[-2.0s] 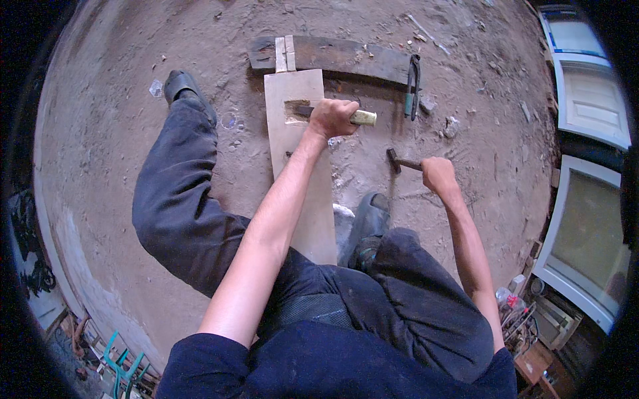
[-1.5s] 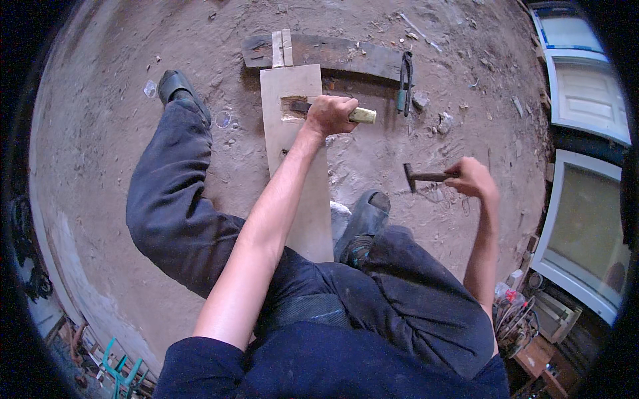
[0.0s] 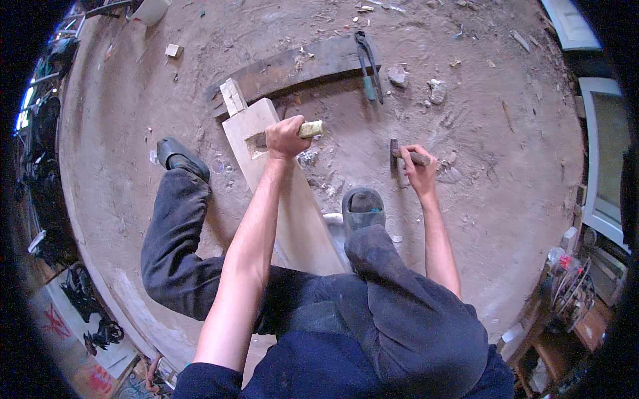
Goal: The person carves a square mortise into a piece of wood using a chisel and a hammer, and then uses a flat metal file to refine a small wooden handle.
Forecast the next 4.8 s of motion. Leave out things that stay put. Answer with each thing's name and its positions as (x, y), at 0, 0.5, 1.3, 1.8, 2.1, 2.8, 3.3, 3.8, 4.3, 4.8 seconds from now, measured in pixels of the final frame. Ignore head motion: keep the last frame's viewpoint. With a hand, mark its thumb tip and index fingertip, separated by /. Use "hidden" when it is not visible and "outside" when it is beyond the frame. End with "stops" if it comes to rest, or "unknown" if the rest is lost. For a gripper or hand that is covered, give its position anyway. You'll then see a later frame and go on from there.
chisel with pale yellow handle: (306, 131) (299, 135) (302, 130) (306, 129) (307, 130) (307, 129) (297, 131) (216, 150) (260, 122) (274, 116)
hammer with wooden handle: (401, 155) (417, 156) (400, 160) (419, 162) (399, 158) (396, 158) (398, 157) (397, 157) (398, 157) (405, 160)
pale wooden plank with square mortise: (290, 195) (290, 195) (290, 195) (290, 195) (290, 195) (290, 195) (290, 195) (276, 193) (308, 175) (313, 174)
left hand: (308, 128)/(301, 128) (300, 131)/(296, 130) (304, 131)/(299, 127) (307, 130)/(299, 127) (307, 130)/(300, 127) (308, 130)/(300, 127) (296, 132)/(293, 124) (229, 144)/(228, 155) (275, 117)/(269, 112) (285, 110)/(280, 116)
right hand: (404, 150)/(406, 153) (418, 163)/(421, 162) (405, 156)/(405, 157) (438, 163)/(430, 169) (409, 160)/(412, 160) (404, 153)/(407, 155) (406, 154)/(408, 156) (403, 156)/(408, 158) (404, 159)/(407, 159) (420, 161)/(426, 160)

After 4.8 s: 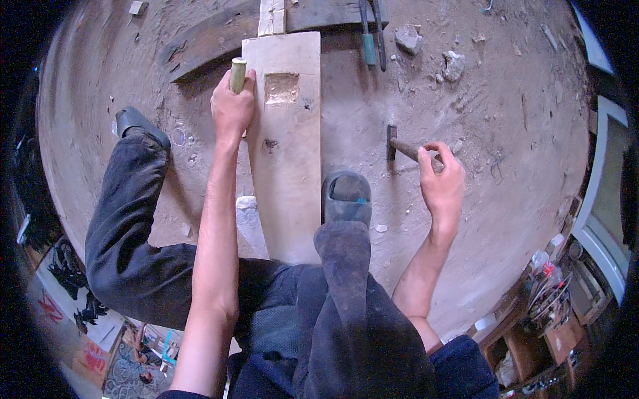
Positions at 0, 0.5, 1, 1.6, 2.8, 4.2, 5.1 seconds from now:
chisel with pale yellow handle: (238, 80) (258, 81) (356, 184) (350, 142) (337, 143) stops
hammer with wooden handle: (403, 148) (403, 153) (415, 162) (414, 164) (381, 221) (383, 189) (387, 227)
pale wooden plank with square mortise: (286, 150) (299, 149) (278, 150) stops
left hand: (252, 73)/(246, 79) (276, 76)/(266, 71) (364, 162)/(352, 152) (352, 136)/(358, 130) (362, 138)/(340, 128) stops
right hand: (423, 152)/(429, 150) (419, 165)/(421, 160) (430, 193)/(433, 177) (417, 194)/(427, 188) (368, 191)/(379, 203) (368, 183)/(384, 193) (373, 187)/(384, 201)

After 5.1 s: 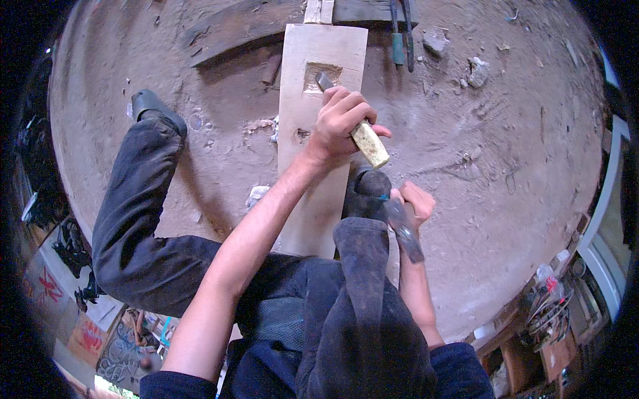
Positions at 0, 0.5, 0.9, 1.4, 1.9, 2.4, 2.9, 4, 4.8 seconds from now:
chisel with pale yellow handle: (364, 138) (361, 135) (367, 141) (377, 146) (376, 143) (378, 138) (377, 148) (380, 128) (381, 129)
hammer with wooden handle: (403, 227) (395, 192) (394, 192) (400, 202) (408, 185) (424, 186) (419, 190) (427, 190) (437, 192)
left hand: (388, 134)/(368, 120) (387, 134)/(368, 120) (384, 128)/(373, 123) (390, 145)/(378, 134) (385, 145)/(375, 132) (382, 139)/(389, 124) (374, 143)/(384, 130) (369, 128)/(394, 113) (374, 126)/(393, 110)
right hand: (393, 186)/(403, 201) (384, 182)/(398, 194) (383, 186)/(399, 196) (396, 184)/(405, 195) (395, 184)/(402, 191) (399, 184)/(404, 194) (404, 180)/(411, 189) (403, 180)/(408, 189) (412, 182)/(414, 196)

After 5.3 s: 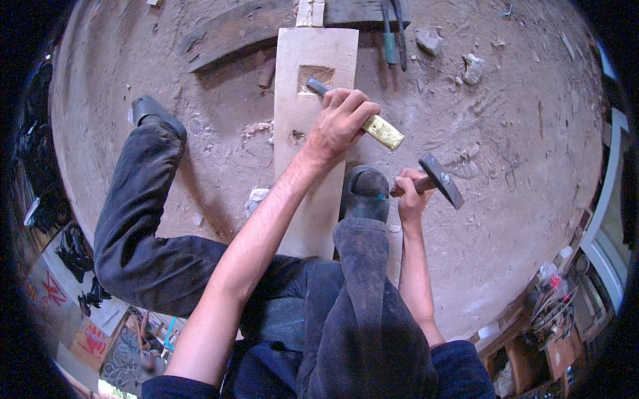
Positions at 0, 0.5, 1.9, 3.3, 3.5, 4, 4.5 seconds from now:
hammer with wooden handle: (437, 181) (445, 184) (443, 175) (427, 165) (436, 181) (453, 180) (416, 162)
right hand: (399, 175)/(402, 188) (402, 176)/(406, 185) (410, 171)/(409, 180) (407, 159)/(411, 164) (409, 158)/(413, 162) (413, 158)/(417, 166) (412, 154)/(421, 163)

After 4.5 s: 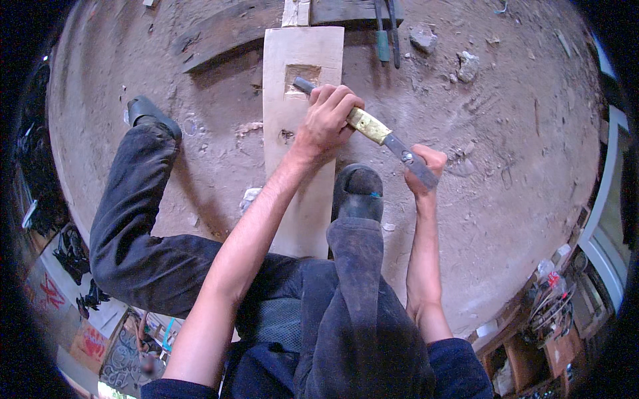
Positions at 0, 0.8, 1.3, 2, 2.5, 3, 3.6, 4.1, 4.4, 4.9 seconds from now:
chisel with pale yellow handle: (358, 119) (368, 138) (365, 135) (359, 123) (356, 121) (353, 118) (345, 126) (353, 124) (353, 122) (345, 127)
hammer with wooden handle: (410, 161) (438, 156) (432, 154) (430, 157) (416, 154) (431, 188) (413, 183) (419, 181) (409, 159) (418, 182)
left hand: (353, 121)/(361, 106) (366, 131)/(371, 119) (368, 122)/(367, 111) (359, 118)/(356, 111) (367, 118)/(353, 108) (365, 113)/(351, 105) (365, 121)/(349, 111) (367, 120)/(352, 111) (367, 116)/(351, 109) (367, 121)/(346, 113)
right hand: (406, 153)/(415, 162) (409, 155)/(415, 163) (407, 154)/(414, 166) (401, 157)/(409, 167) (401, 155)/(406, 163) (396, 164)/(402, 168) (397, 162)/(405, 169) (397, 163)/(406, 170) (391, 158)/(399, 167) (390, 166)/(396, 170)

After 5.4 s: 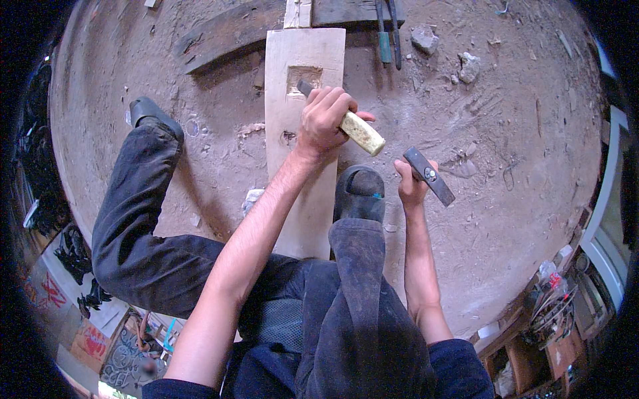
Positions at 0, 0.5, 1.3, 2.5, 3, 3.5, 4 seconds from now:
hammer with wooden handle: (428, 176) (430, 185) (429, 196) (408, 184) (422, 179) (408, 164) (404, 144)
right hand: (395, 163)/(399, 164) (395, 166)/(400, 172) (397, 164)/(400, 167) (393, 164)/(405, 173) (396, 166)/(399, 167) (392, 165)/(396, 169) (406, 166)/(414, 158)

